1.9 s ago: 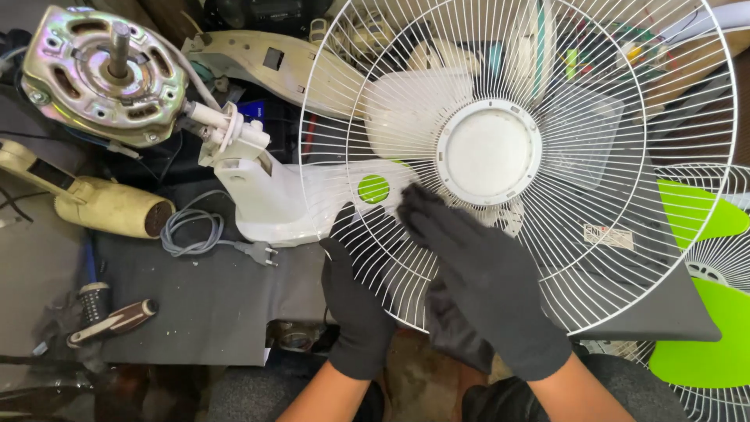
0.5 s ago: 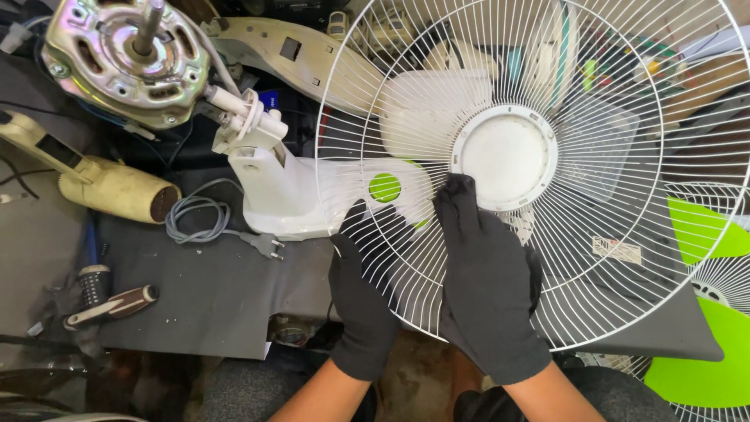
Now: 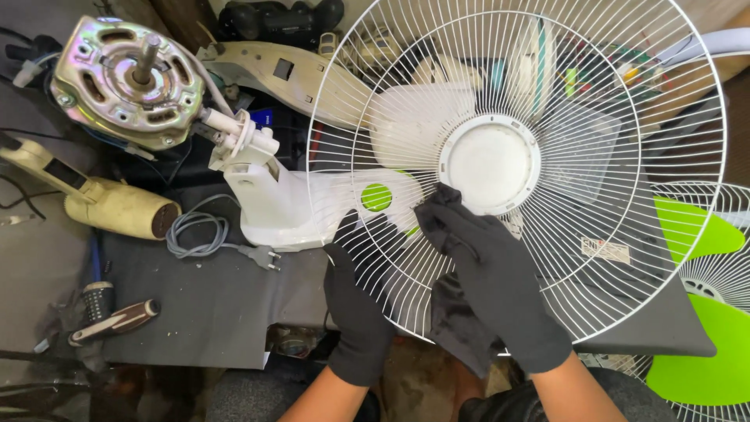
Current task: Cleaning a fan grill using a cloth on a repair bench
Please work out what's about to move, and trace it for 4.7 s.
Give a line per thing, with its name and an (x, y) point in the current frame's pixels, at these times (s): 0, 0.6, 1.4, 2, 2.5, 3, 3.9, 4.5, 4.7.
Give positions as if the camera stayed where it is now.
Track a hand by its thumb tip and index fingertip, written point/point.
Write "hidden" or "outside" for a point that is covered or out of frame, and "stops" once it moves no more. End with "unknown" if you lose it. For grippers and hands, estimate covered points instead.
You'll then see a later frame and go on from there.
black cloth: (450, 275) (448, 216) (446, 269) (399, 244) (436, 254) (397, 295) (409, 272) (414, 242) (414, 247)
left hand: (331, 251)/(352, 229) (336, 251)/(356, 235) (334, 253)/(357, 230) (331, 248)/(356, 228) (333, 248)/(355, 229) (331, 244)/(368, 262) (333, 248)/(355, 229) stops
right hand: (459, 244)/(434, 205) (453, 256)/(431, 202) (455, 248)/(430, 205) (420, 290)/(397, 244) (448, 250)/(417, 211) (402, 297)/(369, 272) (433, 347)/(388, 280) (449, 211)/(446, 168) (448, 227)/(432, 212)

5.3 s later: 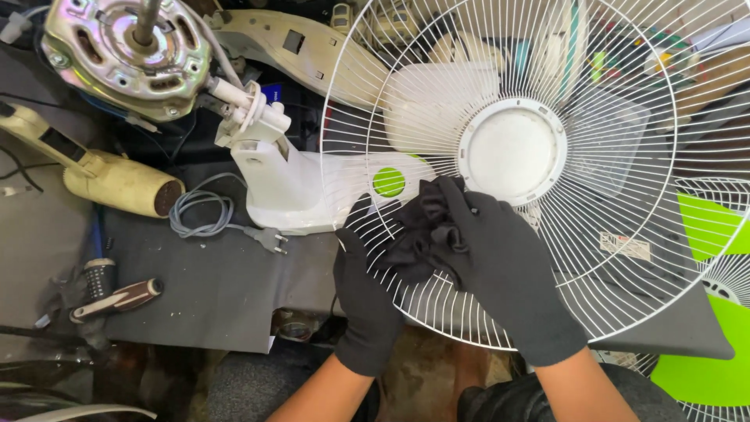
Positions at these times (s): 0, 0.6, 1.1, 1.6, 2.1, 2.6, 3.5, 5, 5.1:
black cloth: (427, 234) (393, 267) (451, 197) (420, 226) (457, 208) (441, 218) (405, 241) (487, 196) (472, 185)
right hand: (434, 249)/(448, 177) (394, 277)/(389, 240) (479, 223)/(448, 178) (432, 255)/(408, 211) (467, 239)/(448, 179) (456, 241)/(444, 196) (420, 274)/(399, 223) (498, 224)/(505, 169) (485, 221)/(493, 170)

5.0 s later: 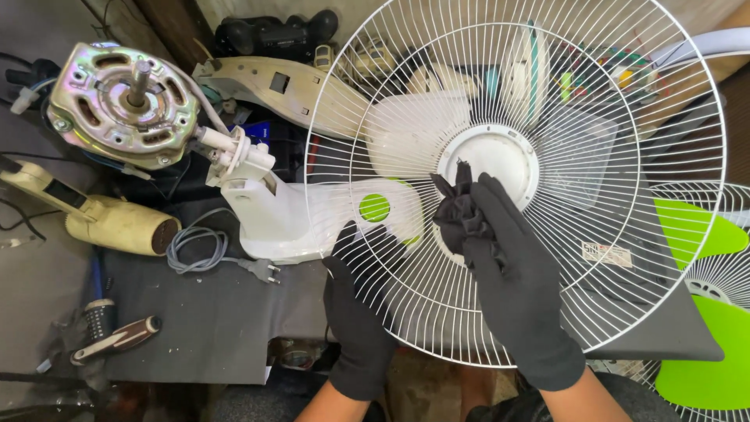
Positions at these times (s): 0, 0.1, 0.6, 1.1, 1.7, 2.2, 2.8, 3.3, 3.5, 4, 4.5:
white wire fan grill: (489, 171) (486, 172) (487, 174) (483, 170) (472, 168) (469, 156) stops
black cloth: (461, 216) (446, 206) (396, 252) (457, 220) (400, 260) (480, 199) (426, 237) (469, 223) (412, 216) (378, 272) (417, 213)
left hand: (330, 264)/(351, 242) (327, 265)/(349, 241) (332, 261)/(354, 242) (324, 260)/(348, 238) (311, 251)/(333, 221) (315, 250)/(330, 220) (321, 252)/(329, 227) (320, 255)/(332, 228) (322, 256)/(332, 231) (321, 253)/(334, 224) (320, 252)/(331, 225)
right hand: (473, 241)/(475, 189) (461, 239)/(463, 191) (412, 293)/(390, 241) (472, 240)/(466, 192) (415, 297)/(394, 240) (494, 230)/(484, 179) (436, 270)/(413, 222) (484, 243)/(480, 190) (436, 243)/(427, 195) (403, 302)/(371, 253) (442, 238)/(422, 193)

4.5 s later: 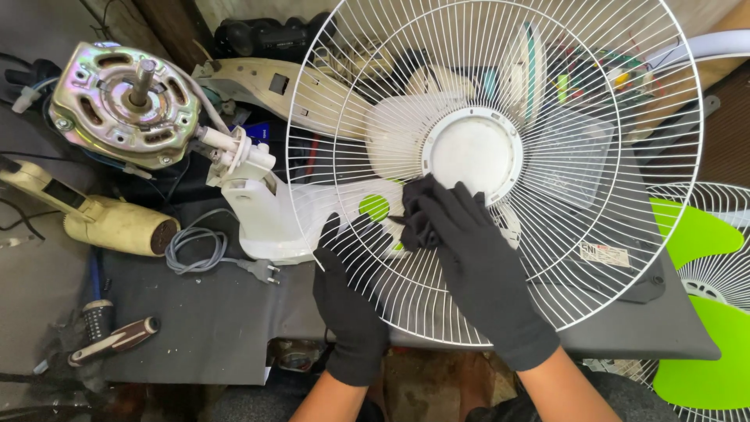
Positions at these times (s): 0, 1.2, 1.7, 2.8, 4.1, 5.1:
black cloth: (420, 215) (401, 222) (426, 268) (422, 250) (420, 228) (436, 216)
right hand: (445, 240)/(425, 195) (421, 264)/(395, 211) (438, 270)/(412, 228) (437, 274)/(404, 229) (436, 253)/(406, 215) (450, 252)/(431, 200)

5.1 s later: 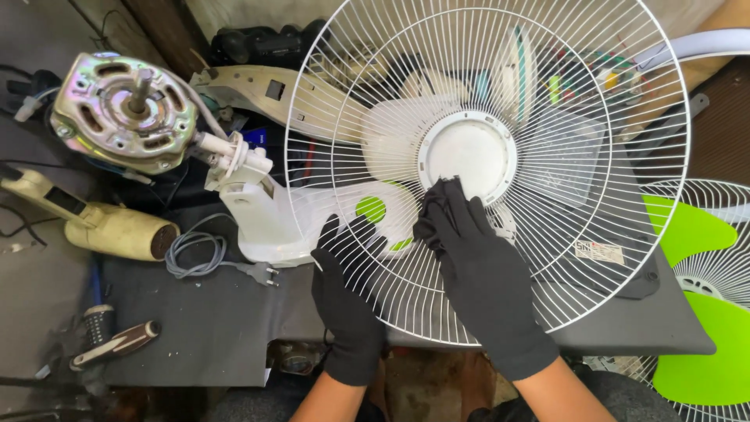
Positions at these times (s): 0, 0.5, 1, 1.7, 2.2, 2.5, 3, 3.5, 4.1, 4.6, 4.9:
black cloth: (436, 217) (410, 273) (417, 266) (404, 276) (411, 241) (413, 282) (421, 257) (438, 223) (433, 231) (439, 230) (421, 246)
right hand: (450, 253)/(430, 201) (415, 302)/(400, 254) (427, 293)/(405, 246) (419, 303)/(393, 257) (427, 278)/(402, 230) (433, 292)/(400, 250) (426, 298)/(412, 245) (455, 258)/(434, 215) (421, 263)/(440, 200) (451, 261)/(435, 212) (451, 277)/(424, 232)

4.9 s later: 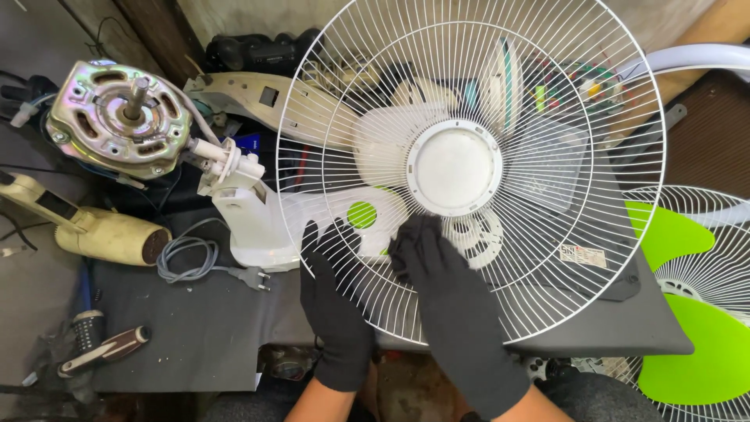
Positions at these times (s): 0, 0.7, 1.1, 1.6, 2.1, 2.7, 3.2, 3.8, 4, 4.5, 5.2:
black cloth: (409, 246) (401, 254) (426, 214) (423, 238) (406, 246) (393, 255) (391, 263) (396, 258) (412, 235) (420, 220) (385, 246)
right hand: (438, 276)/(412, 233) (414, 290)/(398, 248) (436, 253)/(422, 205) (440, 259)/(421, 218) (429, 271)/(406, 232) (413, 285)/(395, 245) (409, 287)/(395, 248) (420, 279)/(397, 247) (432, 260)/(414, 225) (442, 249)/(425, 209) (410, 274)/(387, 237)

